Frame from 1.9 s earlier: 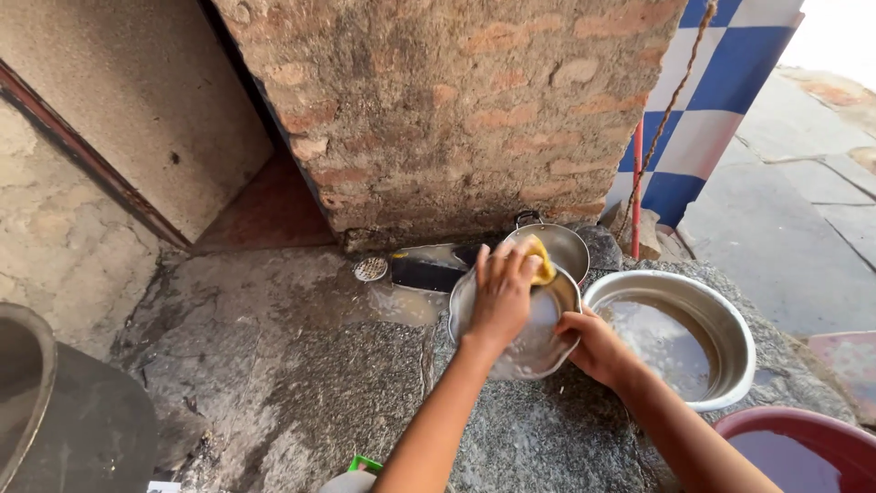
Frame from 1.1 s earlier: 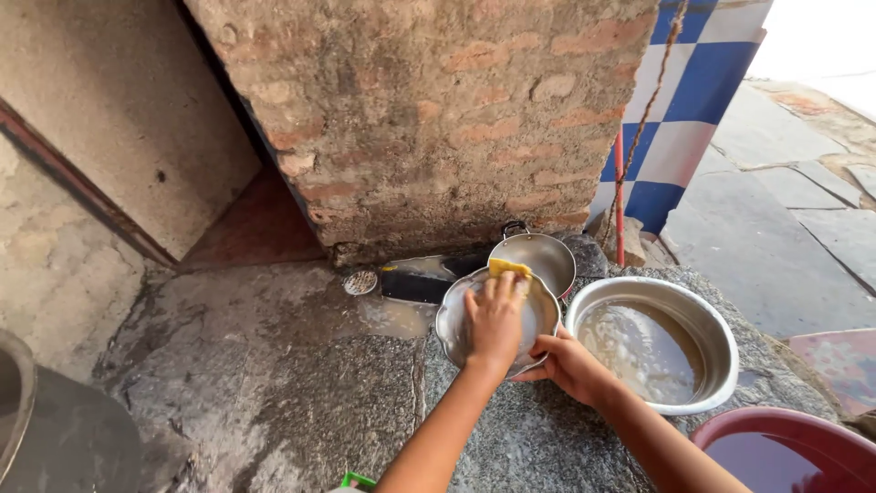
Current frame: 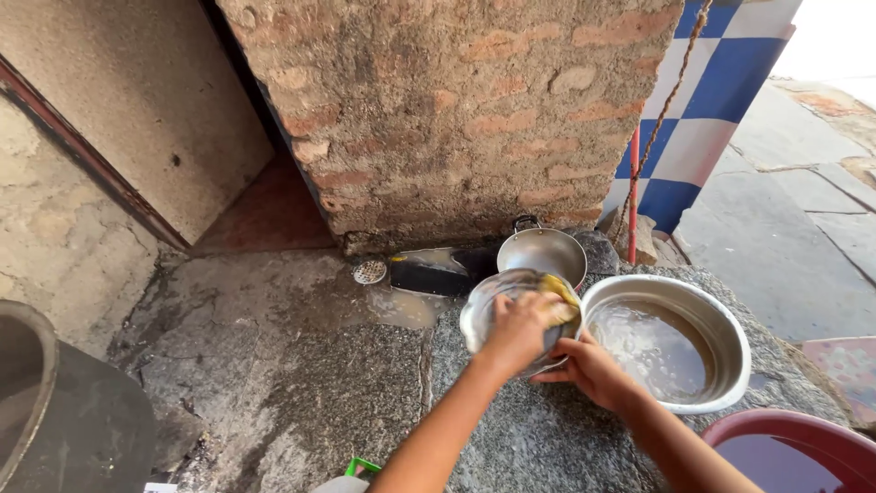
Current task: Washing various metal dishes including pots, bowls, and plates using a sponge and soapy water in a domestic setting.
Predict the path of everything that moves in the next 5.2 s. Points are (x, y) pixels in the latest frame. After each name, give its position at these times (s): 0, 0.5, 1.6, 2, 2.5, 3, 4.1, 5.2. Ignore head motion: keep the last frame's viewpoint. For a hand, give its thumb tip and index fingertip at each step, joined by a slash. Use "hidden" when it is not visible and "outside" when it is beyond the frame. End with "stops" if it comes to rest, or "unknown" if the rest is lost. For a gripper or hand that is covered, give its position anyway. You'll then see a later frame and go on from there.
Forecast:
yellow sponge: (558, 296) (532, 293) (538, 282) (522, 280) (501, 262) (539, 271) (526, 263) (525, 270)
left hand: (538, 322)/(561, 303) (515, 302)/(536, 284) (537, 308)/(550, 288) (523, 303)/(535, 284) (492, 279)/(508, 258) (525, 298)/(551, 283) (509, 286)/(540, 271) (534, 293)/(552, 278)
right hand: (552, 345)/(550, 322) (552, 334)/(542, 310) (558, 338)/(562, 296) (545, 346)/(558, 295) (541, 341)/(555, 287) (555, 335)/(546, 323) (549, 338)/(541, 324) (553, 334)/(548, 302)

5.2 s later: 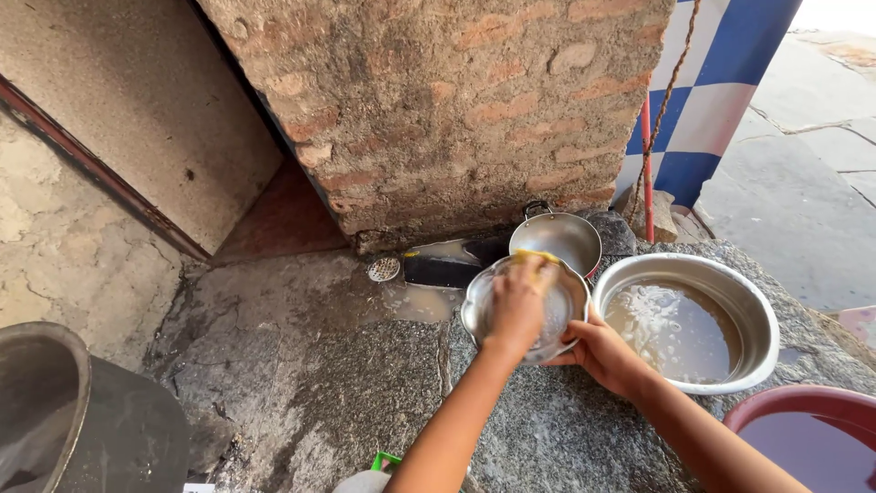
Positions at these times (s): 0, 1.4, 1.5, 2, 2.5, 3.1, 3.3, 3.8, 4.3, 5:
scalloped steel bowl: (526, 310) (520, 305) (519, 305) (520, 303) (520, 315) (516, 300) (515, 300) (511, 300) (507, 324) (508, 296)
left hand: (544, 287)/(563, 271) (531, 285)/(547, 267) (526, 286)/(545, 262) (527, 291)/(557, 268) (512, 283)/(532, 264) (519, 280)/(545, 257) (517, 286)/(546, 260) (517, 287)/(544, 265) (505, 278)/(528, 271) (523, 281)/(539, 261)
right hand: (564, 328)/(560, 296) (557, 321)/(559, 286) (555, 324)/(558, 284) (554, 322)/(560, 280) (558, 310)/(547, 301) (555, 310)/(558, 280) (553, 313)/(554, 285) (546, 318)/(550, 283) (543, 310)/(526, 305) (543, 317)/(540, 286)

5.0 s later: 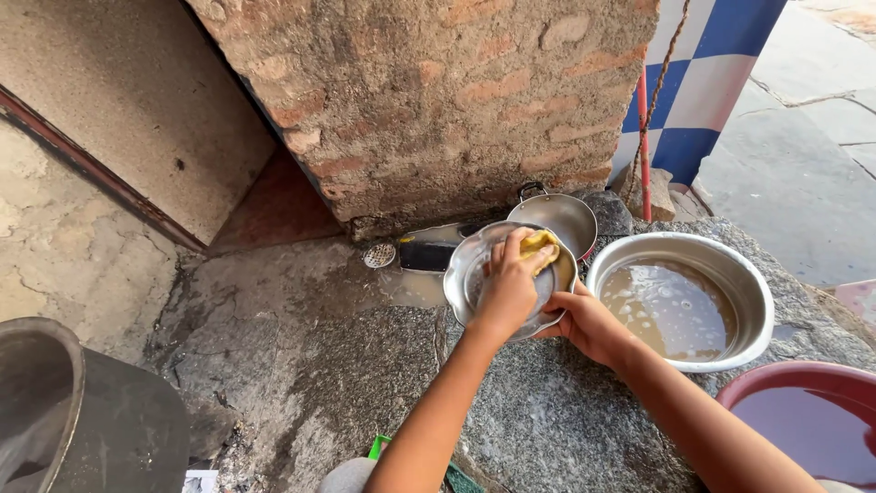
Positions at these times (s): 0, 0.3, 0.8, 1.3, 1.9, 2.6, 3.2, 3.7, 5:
scalloped steel bowl: (511, 281) (515, 281) (514, 280) (503, 288) (504, 306) (498, 296) (503, 287) (522, 285) (514, 308)
yellow sponge: (539, 248) (494, 230) (493, 233) (515, 232) (512, 248) (472, 249) (455, 275) (480, 285) (527, 268)
left hand: (525, 264)/(542, 244) (505, 259)/(511, 227) (502, 251)/(516, 233) (516, 240)/(523, 216) (497, 253)/(511, 244) (480, 269)/(483, 262) (480, 286)/(478, 278) (486, 311)/(495, 293) (555, 326)/(539, 281)
right hand: (546, 301)/(544, 269) (543, 304)/(547, 262) (540, 304)/(544, 263) (533, 310)/(537, 269) (532, 321)/(536, 269) (521, 313)/(525, 264) (531, 307)/(536, 254) (546, 285)/(554, 258) (552, 279)/(542, 267)

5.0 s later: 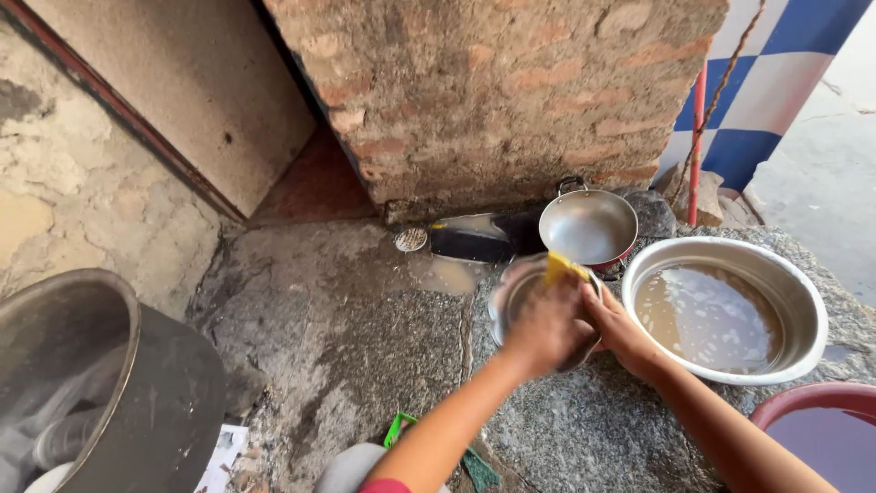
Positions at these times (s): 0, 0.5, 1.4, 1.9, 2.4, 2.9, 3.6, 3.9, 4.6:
scalloped steel bowl: (546, 312) (572, 279) (514, 310) (523, 314) (543, 305) (536, 289) (568, 257) (539, 293) (565, 280)
yellow sponge: (564, 273) (560, 319) (486, 254) (511, 260) hidden hidden hidden (558, 266) (533, 289)
left hand: (589, 334)/(576, 287) (561, 323)/(570, 309) (493, 237)/(506, 251) (560, 276)/(561, 276) (532, 250)/(533, 263) (529, 228)/(524, 253) (527, 259)/(515, 228) (562, 270)/(554, 232) (528, 271)/(520, 244)
right hand: (589, 287)/(578, 273) (616, 259)/(622, 241) (537, 325)/(535, 289) (541, 321)/(535, 294) (536, 304)/(538, 290) (544, 303)/(539, 286) (611, 259)/(609, 246) (604, 279)/(590, 272) (614, 270)/(603, 261)

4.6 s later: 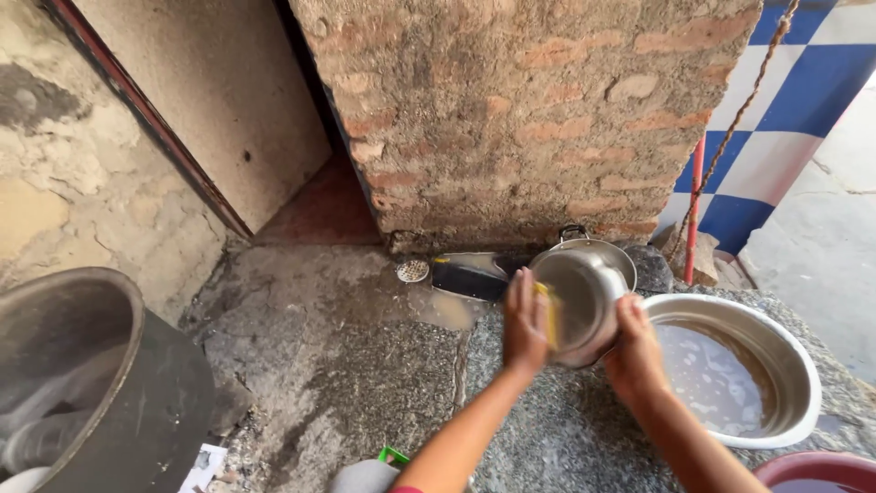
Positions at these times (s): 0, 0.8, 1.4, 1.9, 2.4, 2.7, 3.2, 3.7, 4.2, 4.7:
scalloped steel bowl: (576, 307) (559, 311) (561, 327) (566, 338) (572, 337) (571, 345) (568, 352) (578, 347) (571, 352) (574, 341)
yellow sponge: (546, 314) (619, 309) (584, 282) (559, 296) (557, 286) (568, 288) (567, 303) (543, 282) (571, 309) (556, 297)
left hand: (542, 295)/(534, 268) (603, 309)/(604, 279) (579, 271)/(580, 258) (571, 262)/(566, 287) (566, 255)/(562, 281) (569, 258)/(566, 286) (565, 269)/(558, 279) (553, 262)/(558, 288) (566, 272)/(566, 279) (549, 277)/(554, 274)
right hand: (626, 300)/(615, 290) (626, 305)/(609, 297) (615, 307)/(599, 298) (593, 324)/(580, 314) (594, 317)/(579, 320) (593, 316)/(580, 318) (588, 322)/(570, 330) (586, 321)/(574, 328) (586, 321)/(575, 337) (628, 307)/(600, 317)

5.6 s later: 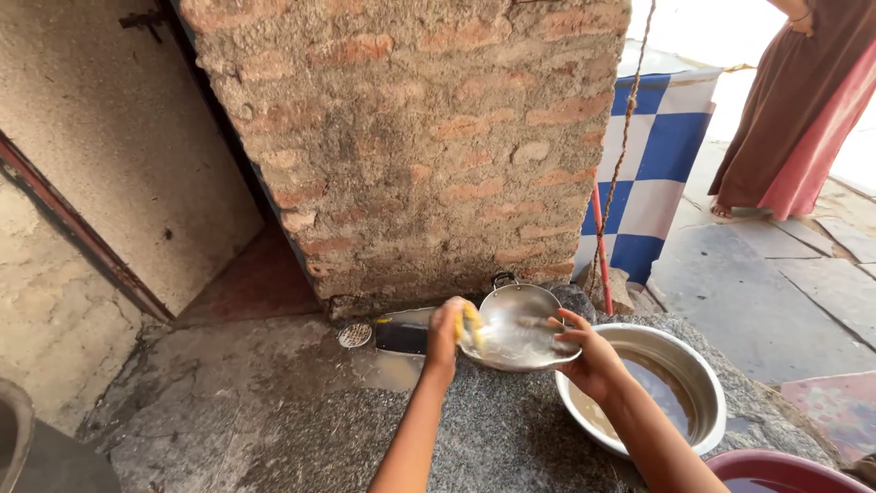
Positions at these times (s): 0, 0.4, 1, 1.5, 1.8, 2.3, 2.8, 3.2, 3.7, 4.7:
scalloped steel bowl: (519, 337) (525, 333) (532, 336) (535, 344) (547, 373) (638, 388) (663, 421) (651, 400) (615, 385) (629, 354)
yellow sponge: (467, 323) (546, 327) (505, 335) (493, 317) (502, 369) hidden hidden hidden hidden hidden
left hand: (457, 304)/(472, 308) (554, 337)/(566, 326) (516, 337)/(505, 314) (502, 321)/(485, 299) (498, 364)/(487, 353) (446, 436)/(444, 434) (636, 410)/(639, 405) (646, 412)/(631, 396) (648, 422)/(659, 402) (652, 392)/(664, 376)
right hand: (562, 330)/(558, 311) (575, 310)/(567, 291) (559, 310)/(552, 287) (549, 319)/(538, 295) (565, 347)/(550, 323) (684, 362)/(676, 341) (707, 410)/(707, 397) (687, 394)/(685, 389) (665, 386)/(656, 386) (672, 355)/(662, 344)

